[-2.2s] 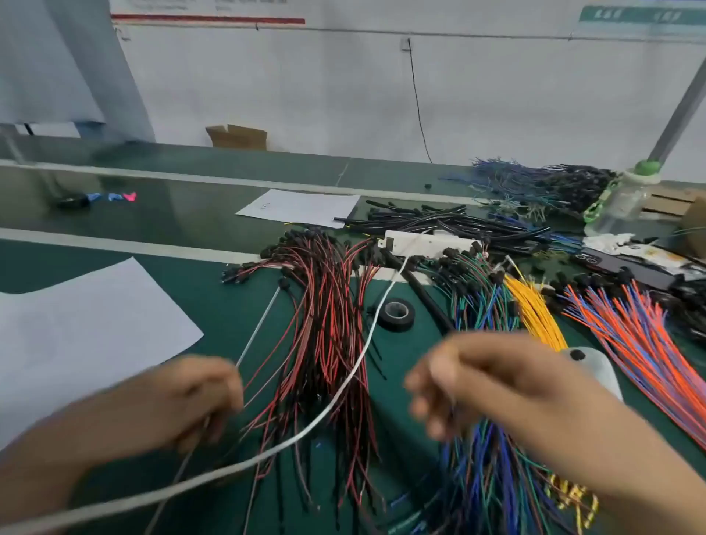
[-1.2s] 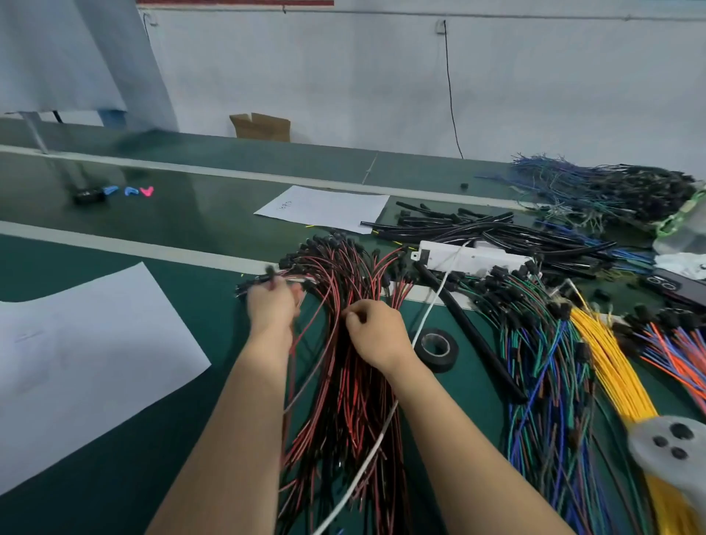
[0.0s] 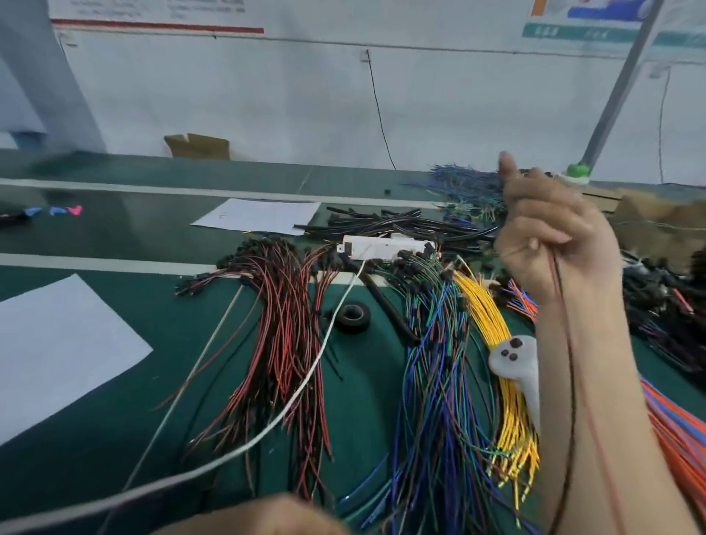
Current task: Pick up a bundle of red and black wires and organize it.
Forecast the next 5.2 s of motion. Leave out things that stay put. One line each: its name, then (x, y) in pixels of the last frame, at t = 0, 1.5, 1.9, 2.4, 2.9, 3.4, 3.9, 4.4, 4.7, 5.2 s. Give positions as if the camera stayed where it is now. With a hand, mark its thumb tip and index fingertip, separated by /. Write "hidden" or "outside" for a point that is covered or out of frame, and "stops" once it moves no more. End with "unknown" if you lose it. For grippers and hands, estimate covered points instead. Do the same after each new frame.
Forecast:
red and black wire with connector: (567, 331) (389, 365) (373, 365) (369, 367) (370, 372) (375, 374) (372, 376) (374, 379) (371, 366) (253, 232)
bundle of multicolored wires: hidden (400, 312) (393, 318) (392, 340) (394, 342) (398, 343) (397, 346) (397, 347) (372, 337) (292, 241)
left hand: (350, 457)/(382, 457) (401, 283)/(421, 292) (389, 307)/(396, 314) (381, 321)/(389, 325) (382, 322)/(393, 331) (386, 323)/(391, 330) (383, 323)/(388, 331) (383, 322)/(386, 333) (372, 297)/(398, 312) (337, 167)/(359, 163)
right hand: (509, 185)/(495, 166) (416, 238)/(413, 245) (401, 292)/(408, 307) (394, 313)/(392, 324) (397, 311)/(398, 325) (391, 312)/(400, 325) (391, 313)/(398, 324) (392, 316)/(400, 330) (375, 306)/(380, 305) (493, 300)/(487, 309)

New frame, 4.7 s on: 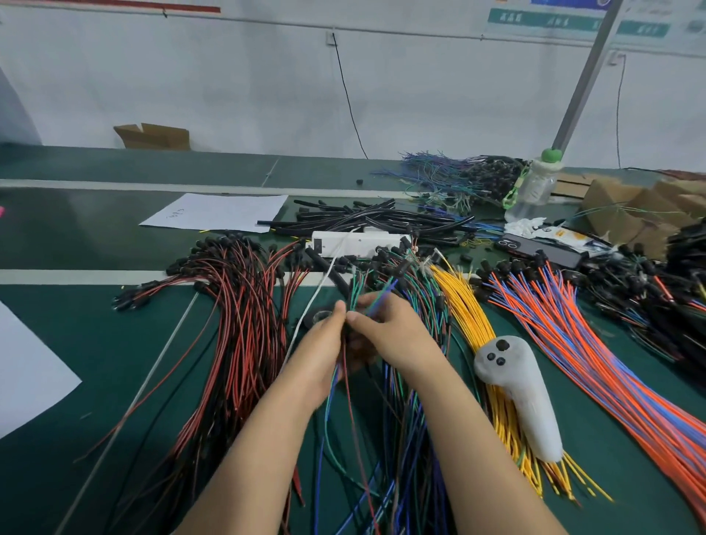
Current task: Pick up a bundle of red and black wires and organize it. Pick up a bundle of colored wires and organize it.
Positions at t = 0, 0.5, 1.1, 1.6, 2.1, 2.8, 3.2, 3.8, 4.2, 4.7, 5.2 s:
red and black wire with connector: (346, 381) (177, 239) (370, 338) (357, 321) (415, 323) (445, 339) (441, 340) (365, 273) hidden hidden hidden
bundle of multicolored wires: (346, 347) (234, 247) (376, 320) (363, 302) (423, 298) (447, 324) (444, 325) (366, 250) (344, 263) (441, 260) (473, 275)
left hand: (344, 302)/(374, 317) (288, 151)/(315, 145) (392, 256)/(406, 263) (365, 205)/(379, 217) (436, 207)/(447, 210) (463, 261)/(479, 266) (460, 259)/(477, 266) (343, 109)/(363, 132) (335, 146)/(380, 207) (397, 282)/(407, 309) (366, 301)/(373, 313)
right hand: (348, 312)/(353, 311) (475, 298)/(469, 308) (469, 282)/(468, 284) (415, 191)/(421, 183) (521, 318)/(527, 310) (504, 300)/(516, 293) (522, 278)/(523, 283) (387, 162)/(348, 209) (381, 149)/(371, 184) (464, 207)/(444, 230) (451, 242)/(430, 266)

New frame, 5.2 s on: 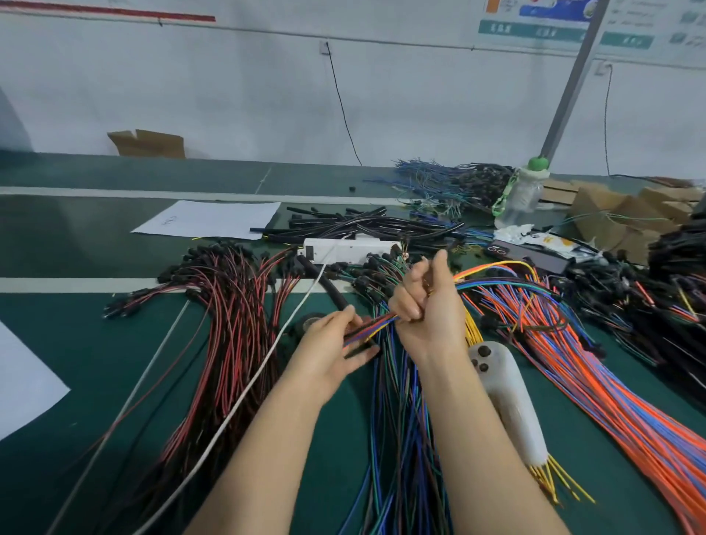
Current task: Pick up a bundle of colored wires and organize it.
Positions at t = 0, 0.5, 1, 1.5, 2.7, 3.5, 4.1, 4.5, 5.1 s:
bundle of multicolored wires: (458, 282) (455, 319) (481, 316) (503, 329) (482, 338) (483, 337) (486, 331) stops
black sleeve tube: (331, 290) (331, 290) (339, 303) (355, 269) (248, 351) (256, 352) (260, 351) (252, 352) (263, 348)
left hand: (354, 308)/(362, 320) (370, 340)/(373, 366) (379, 326)/(374, 356) (381, 299)/(382, 303) (343, 319)/(351, 322) (355, 324)/(361, 327) (355, 325)/(366, 327) (348, 321)/(358, 324) (357, 323)/(366, 330)
right hand: (437, 250)/(416, 273) (438, 290)/(413, 315) (472, 285)/(439, 312) (498, 287)/(467, 308) (475, 301)/(448, 313) (478, 296)/(445, 312) (483, 286)/(446, 309) stops

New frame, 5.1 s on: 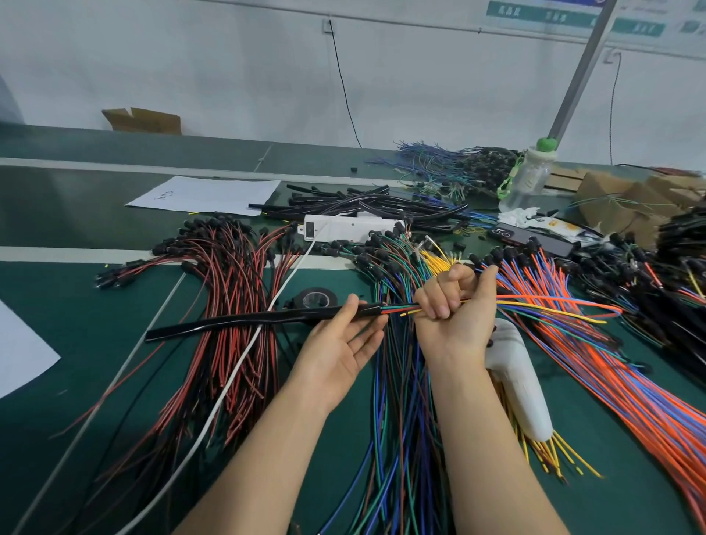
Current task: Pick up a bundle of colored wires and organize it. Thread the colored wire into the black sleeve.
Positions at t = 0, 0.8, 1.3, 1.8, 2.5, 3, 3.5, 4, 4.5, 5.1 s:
bundle of multicolored wires: (496, 304) (496, 304) (495, 308) (498, 303) (501, 309) (497, 316) (454, 291) (415, 285) (404, 295) (416, 293)
black sleeve tube: (263, 318) (260, 313) (269, 326) (273, 322) (265, 303) (277, 317) (208, 307) (214, 326) (233, 325) (252, 318)
left hand: (360, 296)/(369, 303) (366, 301)/(374, 307) (373, 300)/(385, 306) (384, 310)/(390, 313) (392, 318)/(395, 312) (394, 313)/(398, 308) (359, 288)/(362, 284) (345, 284)/(348, 282) (359, 288)/(363, 288) (325, 281)/(336, 288)
right hand: (487, 260)/(453, 278) (487, 261)/(454, 278) (482, 266)/(452, 280) (483, 263)/(455, 279) (476, 270)/(460, 284) (470, 273)/(452, 284) (426, 253)/(396, 265) (441, 259)/(429, 273) (419, 262)/(407, 277) (439, 261)/(419, 283)

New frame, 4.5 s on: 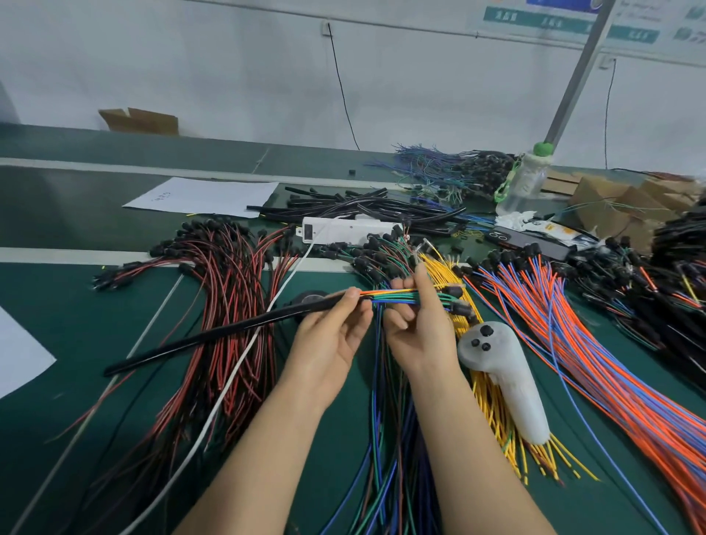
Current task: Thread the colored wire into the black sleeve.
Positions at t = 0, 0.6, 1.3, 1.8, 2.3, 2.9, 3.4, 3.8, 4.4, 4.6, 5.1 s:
bundle of multicolored wires: (403, 298) (414, 296) (417, 299) (416, 295) (415, 298) (394, 283) (390, 292) (424, 270) outside hidden hidden
black sleeve tube: (232, 328) (250, 321) (227, 304) (238, 311) (247, 303) (251, 313) (242, 323) (330, 290) outside outside hidden
left hand: (358, 291)/(362, 291) (324, 284)/(335, 291) (334, 283)/(346, 284) (323, 277)/(341, 278) (349, 288)/(366, 287) (341, 278)/(359, 281) (344, 289)/(362, 291) (369, 275)/(359, 270) outside outside (587, 227)/(603, 235)
right hand: (418, 265)/(405, 281) (437, 264)/(417, 287) (432, 272)/(423, 292) (435, 264)/(420, 287) (428, 262)/(406, 284) (424, 268)/(390, 266) (416, 263)/(390, 269) (464, 245)/(435, 248) outside outside (593, 227)/(587, 220)

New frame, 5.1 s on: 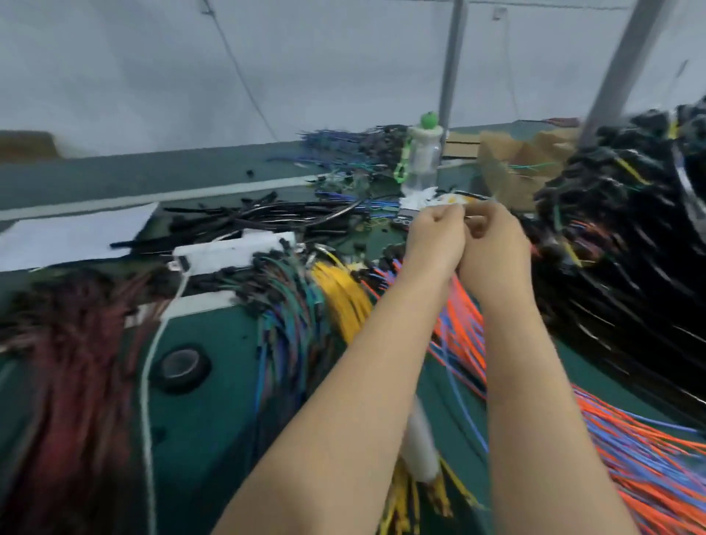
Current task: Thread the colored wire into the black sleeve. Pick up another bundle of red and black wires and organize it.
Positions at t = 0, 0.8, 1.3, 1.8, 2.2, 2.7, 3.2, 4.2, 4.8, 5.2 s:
red and black wires with connectors: hidden (113, 375) (86, 333) (138, 319) (211, 335) (197, 328) (170, 308) (180, 330) (221, 371) (72, 296)
left hand: (455, 219)/(473, 223) (56, 373)/(65, 362) (32, 315)/(80, 327) (99, 268)/(129, 284) (180, 317)/(185, 346) (180, 285)/(213, 323) (165, 281)/(191, 281) (78, 251)/(91, 258) outside (27, 255)/(61, 268)
right hand: (459, 219)/(454, 210) (95, 372)/(135, 358) (84, 295)/(75, 303) (164, 274)/(138, 302) (232, 296)/(233, 324) (208, 317)/(185, 328) (168, 290)/(166, 319) (203, 262)/(186, 278) (239, 271)/(217, 279) (50, 290)/(22, 297)

